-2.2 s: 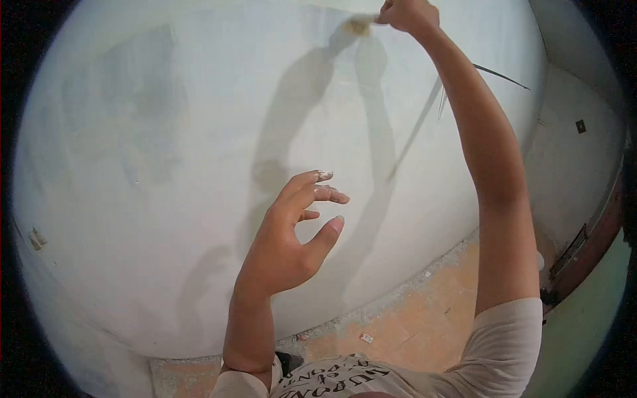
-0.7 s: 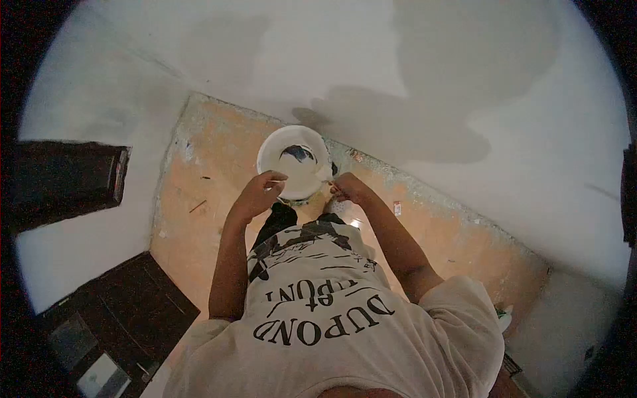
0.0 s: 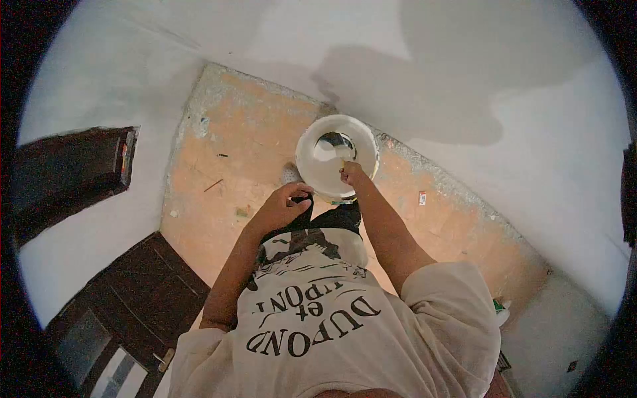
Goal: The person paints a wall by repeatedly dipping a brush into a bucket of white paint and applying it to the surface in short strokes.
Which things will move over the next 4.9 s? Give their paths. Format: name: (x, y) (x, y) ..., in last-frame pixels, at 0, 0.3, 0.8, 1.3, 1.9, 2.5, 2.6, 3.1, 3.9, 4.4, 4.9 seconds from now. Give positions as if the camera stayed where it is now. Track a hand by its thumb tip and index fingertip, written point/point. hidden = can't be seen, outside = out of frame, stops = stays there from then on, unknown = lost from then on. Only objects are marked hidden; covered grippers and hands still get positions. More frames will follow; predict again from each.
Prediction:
paintbrush with yellow and red handle: (343, 166) (349, 156) (343, 150) (333, 158) (325, 155) (325, 161) (326, 155) (314, 157) (384, 129) (476, 105) hidden
left hand: (309, 201)/(310, 190) (309, 200)/(308, 189) (303, 201)/(303, 191) (304, 200)/(304, 190) (307, 198)/(307, 189) (307, 197)/(307, 188) (307, 199)/(307, 192) (307, 203)/(305, 195) (319, 189)/(324, 175) (356, 214)/(379, 179) (313, 367)/outside
right hand: (340, 163)/(340, 165) (341, 165)/(341, 166) (343, 160)/(345, 156) (330, 158)/(335, 160) (325, 156)/(324, 157) (330, 162)/(323, 164) (338, 167)/(327, 164) (333, 184)/(317, 171) (392, 150)/(387, 154) (473, 137)/(472, 127) unknown

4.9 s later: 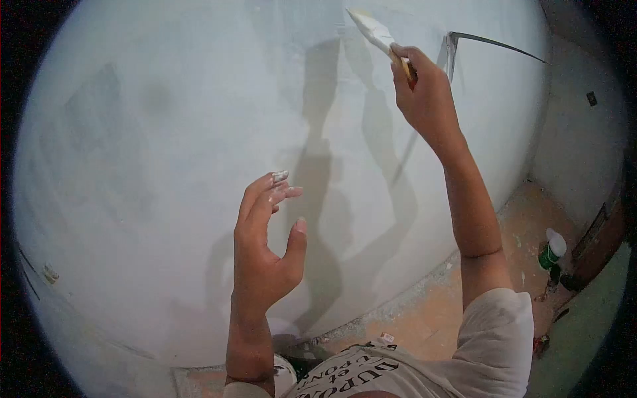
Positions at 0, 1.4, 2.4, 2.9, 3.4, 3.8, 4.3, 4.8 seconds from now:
paintbrush with yellow and red handle: (383, 42) hidden (328, 8) (326, 73) (322, 79) (325, 4) (322, 105) (322, 83)
left hand: (295, 224)/(298, 190) (305, 227)/(305, 193) (305, 237)/(307, 201) (305, 234)/(310, 203) (311, 247)/(312, 219) (301, 238)/(301, 213) (298, 220)/(299, 190) (301, 239)/(300, 210)
right hand: (396, 67)/(396, 55) outside outside (346, 102)/(346, 100) (340, 74)/(346, 67) outside (334, 134)/(336, 129) (336, 82)/(344, 68)

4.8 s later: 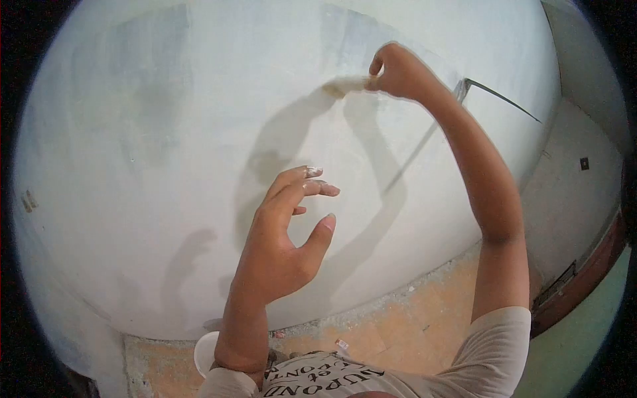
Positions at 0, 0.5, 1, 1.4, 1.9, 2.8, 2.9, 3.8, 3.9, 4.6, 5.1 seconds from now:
paintbrush with yellow and red handle: (356, 84) outside (369, 134) (396, 61) (391, 64) (367, 42) (380, 33) (382, 132) (383, 98) (363, 81) (360, 156)
left hand: (326, 221)/(330, 192) (320, 229)/(330, 201) (327, 232)/(336, 206) (332, 240)/(343, 212) (335, 227)/(339, 206) (316, 236)/(325, 218) (320, 233)/(329, 214) (322, 226)/(331, 206) (320, 229)/(331, 210) stops
right hand: (370, 87)/(379, 76) outside (387, 136)/(395, 133) (409, 56)/(424, 50) (397, 85)/(404, 95) (378, 40)/(408, 42) (392, 28)/(423, 37) (393, 137)/(413, 134) (394, 101)/(415, 94) (359, 102)/(385, 110) (371, 166)/(392, 164)

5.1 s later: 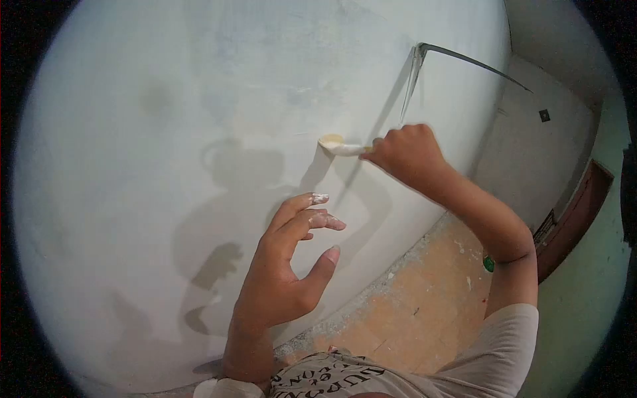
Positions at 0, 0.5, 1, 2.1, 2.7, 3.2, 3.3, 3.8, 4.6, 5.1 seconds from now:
paintbrush with yellow and red handle: (351, 149) (364, 40) (343, 186) (308, 346) (290, 307) (286, 291) (289, 291) (281, 305) (278, 298) (284, 295)
left hand: (328, 253)/(338, 226) (326, 247)/(336, 220) (325, 293)/(325, 272) (279, 376)/(278, 370) (269, 349)/(262, 340) (269, 344)/(264, 337) (269, 344)/(263, 336) (268, 343)/(263, 336) (282, 341)/(276, 332) (295, 339)/(289, 329)
right hand: (366, 159)/(391, 155) (382, 54)/(396, 45) (351, 207)/(354, 202) (310, 349)/(314, 352) (289, 307)/(293, 311) (286, 294)/(291, 296) (289, 297)/(293, 298) (282, 305)/(286, 307) (281, 302)/(284, 303) (282, 297)/(287, 299)

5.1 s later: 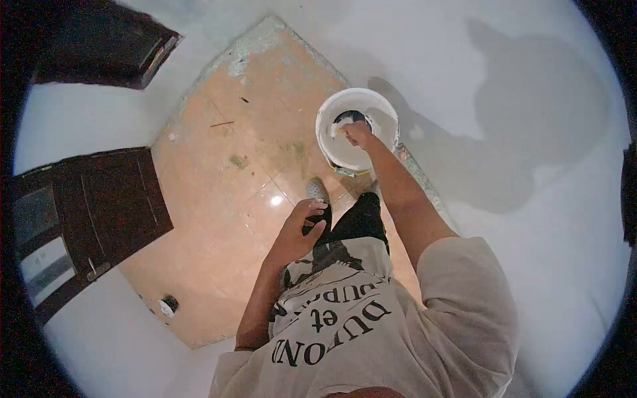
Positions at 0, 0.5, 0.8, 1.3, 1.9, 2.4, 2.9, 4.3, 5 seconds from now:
paintbrush with yellow and red handle: (341, 128) (363, 173) (342, 170) (496, 162) hidden hidden hidden hidden hidden
left hand: (324, 224)/(324, 205) (337, 250)/(339, 230) (330, 244)/(332, 225) (337, 302)/(350, 270) unknown
right hand: (338, 130)/(342, 136) (376, 197)/(362, 189) (356, 205)/(343, 197) (490, 201)/(468, 189) unknown

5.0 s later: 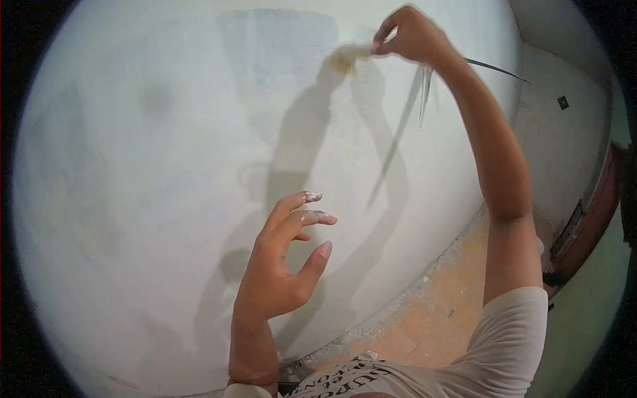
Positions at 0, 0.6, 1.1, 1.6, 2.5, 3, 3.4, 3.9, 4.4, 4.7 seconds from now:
paintbrush with yellow and red handle: (362, 52) (351, 108) (361, 105) (364, 102) (351, 44) (349, 45) (356, 126) (351, 46) (347, 86) (351, 146)
left hand: (325, 246)/(330, 221) (318, 233)/(324, 211) (324, 240)/(333, 217) (322, 230)/(326, 208) (322, 197)/(331, 177) (321, 193)/(330, 169) (322, 194)/(333, 172) (327, 195)/(337, 175) (316, 195)/(322, 174) (325, 184)/(330, 164)
right hand: (376, 52)/(382, 41) (369, 123)/(369, 126) (376, 106)/(379, 97) (378, 122)/(380, 121) (369, 40)/(373, 38) (361, 61)/(363, 60) (369, 135)/(377, 133) (363, 39)/(373, 36) (357, 102)/(366, 101) (373, 158)/(372, 150)

